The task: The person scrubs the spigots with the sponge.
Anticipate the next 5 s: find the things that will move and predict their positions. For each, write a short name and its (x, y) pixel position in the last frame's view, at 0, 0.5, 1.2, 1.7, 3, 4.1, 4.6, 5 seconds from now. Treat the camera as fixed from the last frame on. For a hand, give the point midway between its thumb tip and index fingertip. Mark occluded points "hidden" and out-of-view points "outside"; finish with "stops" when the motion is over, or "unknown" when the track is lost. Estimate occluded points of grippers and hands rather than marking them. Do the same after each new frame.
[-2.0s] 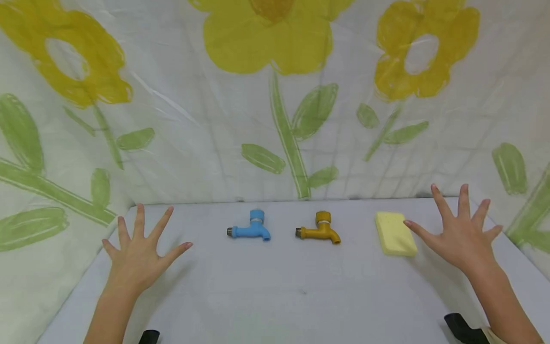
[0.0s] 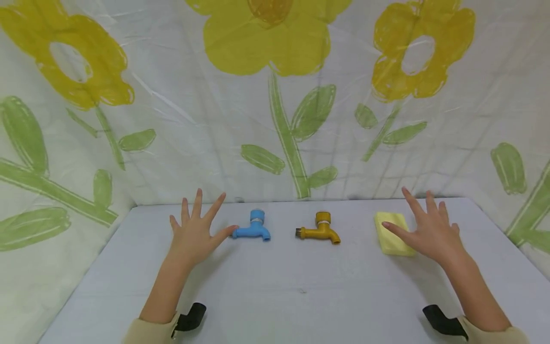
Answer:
yellow spigot: (322, 231) (322, 231) (322, 231) (322, 231) (321, 231) (324, 219) (327, 215) (326, 213)
yellow sponge: (394, 234) (394, 234) (394, 234) (394, 234) (388, 232) (371, 227) (362, 224) (355, 222)
left hand: (226, 211) (258, 212) (286, 215) (302, 222) (305, 230) (303, 222) (305, 219) (307, 218)
right hand: (392, 205) (388, 200) (387, 206) (386, 212) (379, 220) (361, 216) (353, 212) (346, 211)

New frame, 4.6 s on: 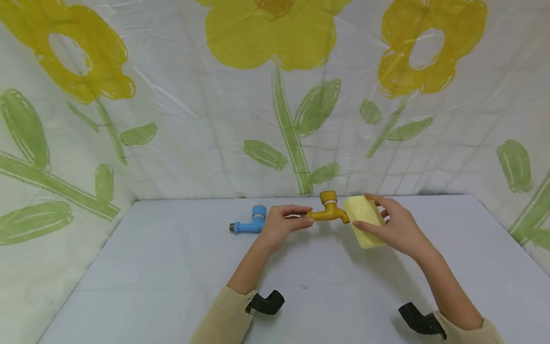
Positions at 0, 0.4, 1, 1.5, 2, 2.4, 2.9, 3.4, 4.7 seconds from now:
yellow spigot: (330, 212) (329, 210) (329, 209) (330, 208) (332, 216) (332, 220) (331, 216) (329, 206) (329, 193)
yellow sponge: (365, 222) (358, 220) (356, 217) (356, 214) (355, 211) (353, 212) (353, 213) (353, 213) (345, 217)
left hand: (308, 216) (309, 215) (310, 214) (311, 213) (316, 217) (318, 219) (316, 217) (312, 211) (314, 209)
right hand: (356, 209) (349, 208) (347, 207) (349, 206) (348, 204) (347, 205) (347, 206) (345, 207) (335, 213)

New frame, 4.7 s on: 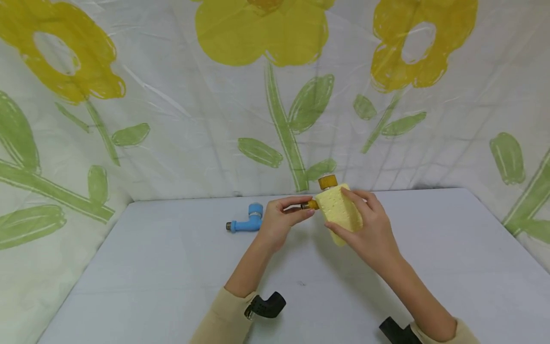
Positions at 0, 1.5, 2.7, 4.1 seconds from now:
yellow spigot: (325, 189) (319, 196) (315, 203) (315, 208)
yellow sponge: (340, 213) (337, 215) (330, 219) (334, 216)
left hand: (309, 206) (312, 199) (304, 195) (311, 199)

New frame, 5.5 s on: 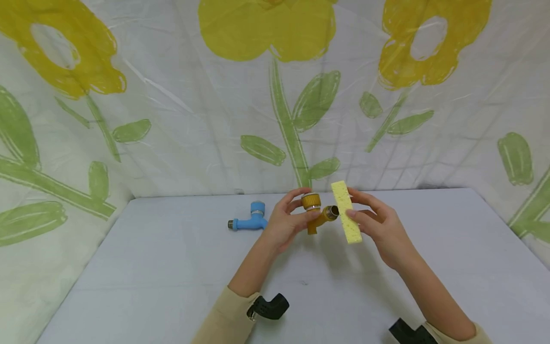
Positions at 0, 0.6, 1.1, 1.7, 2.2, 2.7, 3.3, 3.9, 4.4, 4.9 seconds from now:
yellow sponge: (346, 212) (346, 215) (353, 211) (351, 212) (360, 207) (359, 206) (354, 209) (347, 212) (349, 212) (338, 219)
right hand: (343, 200) (343, 202) (348, 199) (348, 199) (351, 200) (350, 202) (345, 204) (340, 208) (340, 209) (333, 215)

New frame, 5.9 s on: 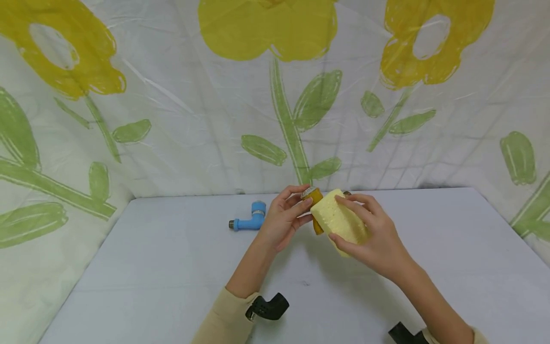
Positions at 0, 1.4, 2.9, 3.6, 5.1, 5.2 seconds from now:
yellow spigot: (315, 217) (320, 213) (314, 210) (322, 209) (330, 207) (330, 207)
yellow sponge: (339, 221) (346, 222) (349, 217) (355, 211) (359, 205) (359, 206)
right hand: (332, 218) (338, 217) (342, 218) (348, 211) (360, 193) (360, 193)

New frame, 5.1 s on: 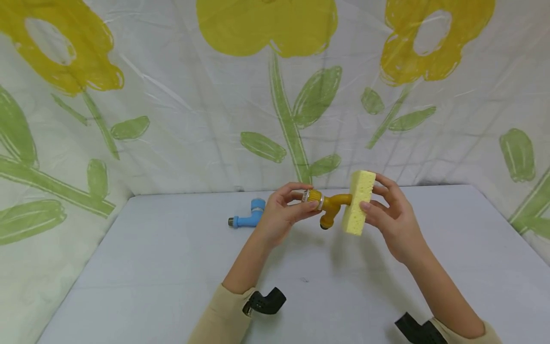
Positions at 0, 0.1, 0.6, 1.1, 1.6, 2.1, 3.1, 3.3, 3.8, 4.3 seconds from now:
yellow spigot: (330, 204) (330, 204) (330, 205) (326, 197) (323, 194) (324, 194) (324, 194) (324, 195) (324, 193) (321, 191)
yellow sponge: (358, 203) (358, 203) (359, 204) (348, 214) (340, 219) (341, 218) (342, 217) (341, 219) (342, 225) (338, 228)
left hand: (312, 196) (312, 196) (311, 197) (304, 188) (301, 186) (302, 187) (301, 188) (303, 187) (300, 186) (297, 184)
right hand: (360, 190) (360, 191) (361, 192) (348, 202) (341, 209) (341, 209) (341, 210) (341, 213) (341, 219) (337, 222)

